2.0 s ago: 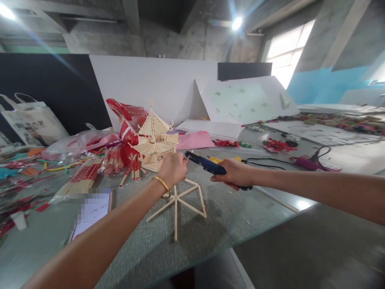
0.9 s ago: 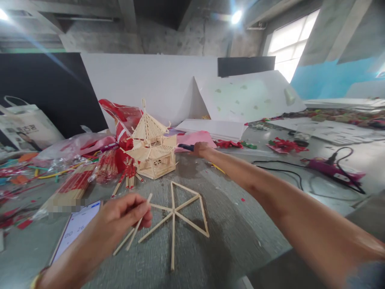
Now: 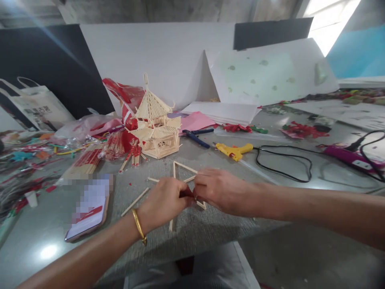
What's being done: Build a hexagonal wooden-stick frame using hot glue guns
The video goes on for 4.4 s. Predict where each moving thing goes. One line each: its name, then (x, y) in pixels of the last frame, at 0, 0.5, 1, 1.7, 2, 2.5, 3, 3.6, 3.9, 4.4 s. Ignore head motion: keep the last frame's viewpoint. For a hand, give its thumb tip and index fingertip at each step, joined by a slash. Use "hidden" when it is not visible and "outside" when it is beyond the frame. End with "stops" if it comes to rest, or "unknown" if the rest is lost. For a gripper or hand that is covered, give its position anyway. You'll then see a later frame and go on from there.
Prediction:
short wooden stick: (191, 204) (193, 212) (195, 215) stops
left hand: (194, 200)/(193, 204) (192, 213)/(192, 218) (192, 216)/(193, 223) (193, 218)/(193, 222) (192, 217)/(192, 220) (187, 216)/(188, 222) (185, 214)/(187, 221) (185, 214)/(189, 222) (186, 214)/(189, 222) (189, 215)/(190, 221)
right hand: (199, 196)/(202, 199) (204, 196)/(202, 197) (203, 195)/(205, 200) (203, 196)/(207, 203) (203, 199)/(208, 205) (204, 201)/(204, 206) (204, 205)/(207, 209) (205, 205)/(208, 209) stops

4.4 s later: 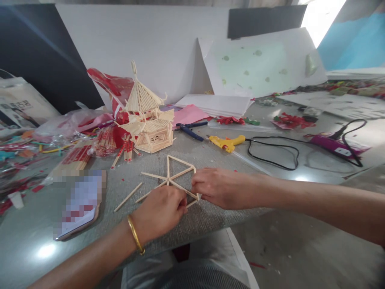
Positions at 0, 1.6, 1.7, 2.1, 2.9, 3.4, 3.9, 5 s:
yellow hot glue gun: (226, 143) hidden hidden (222, 140) (236, 140) (232, 143) (229, 145) (241, 132)
short wooden stick: (187, 206) (153, 201) (154, 200) (160, 192) (177, 161) (179, 162) (178, 162) (150, 111)
left hand: (183, 206)/(183, 212) (157, 193)/(153, 201) (158, 192)/(154, 199) (163, 185)/(160, 188) (174, 165)/(177, 166) (175, 167)/(178, 168) (175, 166)/(178, 167) (151, 99)/(149, 106)

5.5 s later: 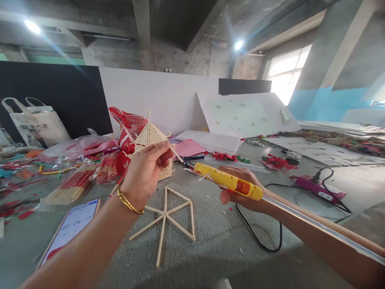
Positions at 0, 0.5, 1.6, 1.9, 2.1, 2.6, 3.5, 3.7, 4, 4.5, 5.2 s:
yellow hot glue gun: (230, 181) (230, 179) (221, 182) (231, 181) (228, 180) (227, 181) (225, 178) (217, 171) (222, 173) stops
short wooden stick: (173, 150) (175, 151) (173, 149) (172, 150) (173, 151) (172, 151) (174, 155) (174, 156) (169, 180) (178, 218) (186, 240)
left hand: (174, 143)/(168, 147) (172, 144)/(170, 146) (166, 145)/(167, 146) (167, 145)/(165, 146) (170, 143)/(166, 146) (168, 146)/(166, 147) (169, 151)/(170, 150) (168, 153)/(169, 152) (173, 175)/(171, 179) (185, 211)/(181, 217) (179, 238)/(180, 251)
right hand: (220, 201)/(226, 189) (220, 196)/(228, 187) (210, 195)/(220, 186) (216, 193)/(227, 185) (214, 196)/(223, 186) (214, 197)/(223, 187) (211, 190)/(220, 183) (211, 176)/(218, 172) (226, 169)/(225, 172) (220, 175)/(215, 176) (196, 221)/(188, 225)

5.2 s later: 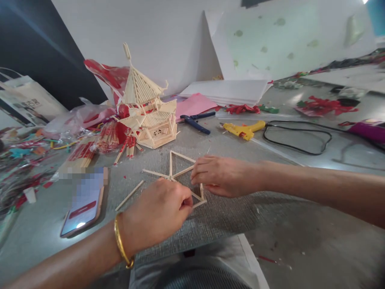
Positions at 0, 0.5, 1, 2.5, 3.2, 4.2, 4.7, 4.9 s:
short wooden stick: (194, 206) (196, 211) (193, 209) (192, 207) (181, 213) (173, 217) stops
left hand: (185, 205)/(188, 215) (189, 206)/(190, 218) (186, 205)/(187, 217) (180, 203)/(184, 217) (152, 222)/(158, 214) (157, 218)/(167, 224) stops
right hand: (206, 186)/(196, 190) (206, 190)/(200, 194) (208, 193)/(202, 195) (200, 194)/(207, 200) (202, 199)/(206, 202) (174, 215)/(183, 218) (172, 216)/(181, 219) (173, 218)/(181, 221)

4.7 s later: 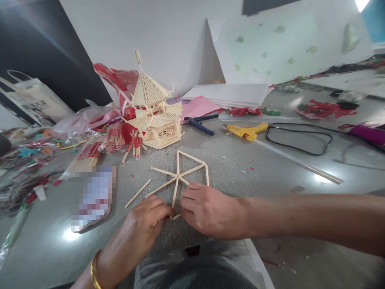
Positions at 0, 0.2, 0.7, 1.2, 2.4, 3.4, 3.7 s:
short wooden stick: (179, 215) (179, 215) (194, 207) (201, 204) (194, 208) stops
left hand: (166, 214)/(177, 219) (165, 215)/(178, 219) (180, 214)/(187, 211) (195, 206)/(198, 213) (136, 189)/(137, 190) (189, 203)/(188, 213) (192, 203)/(190, 213)
right hand: (181, 212)/(189, 216) (182, 214)/(190, 217) (215, 193)/(210, 194) (211, 192)/(213, 199) (216, 184)/(209, 190) (236, 169)/(227, 170) (242, 170)/(233, 169)

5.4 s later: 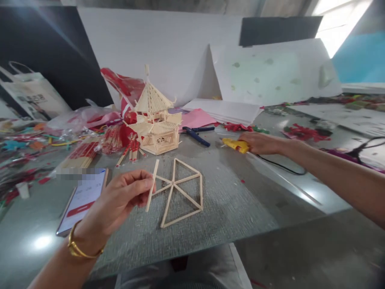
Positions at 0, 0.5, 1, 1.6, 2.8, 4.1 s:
yellow hot glue gun: (236, 145) (227, 170) (208, 224) (198, 226) (200, 226) (224, 220)
short wooden stick: (152, 185) (151, 227) (155, 227) (154, 227) stops
left hand: (155, 182)/(152, 190) (151, 222)/(150, 233) stops

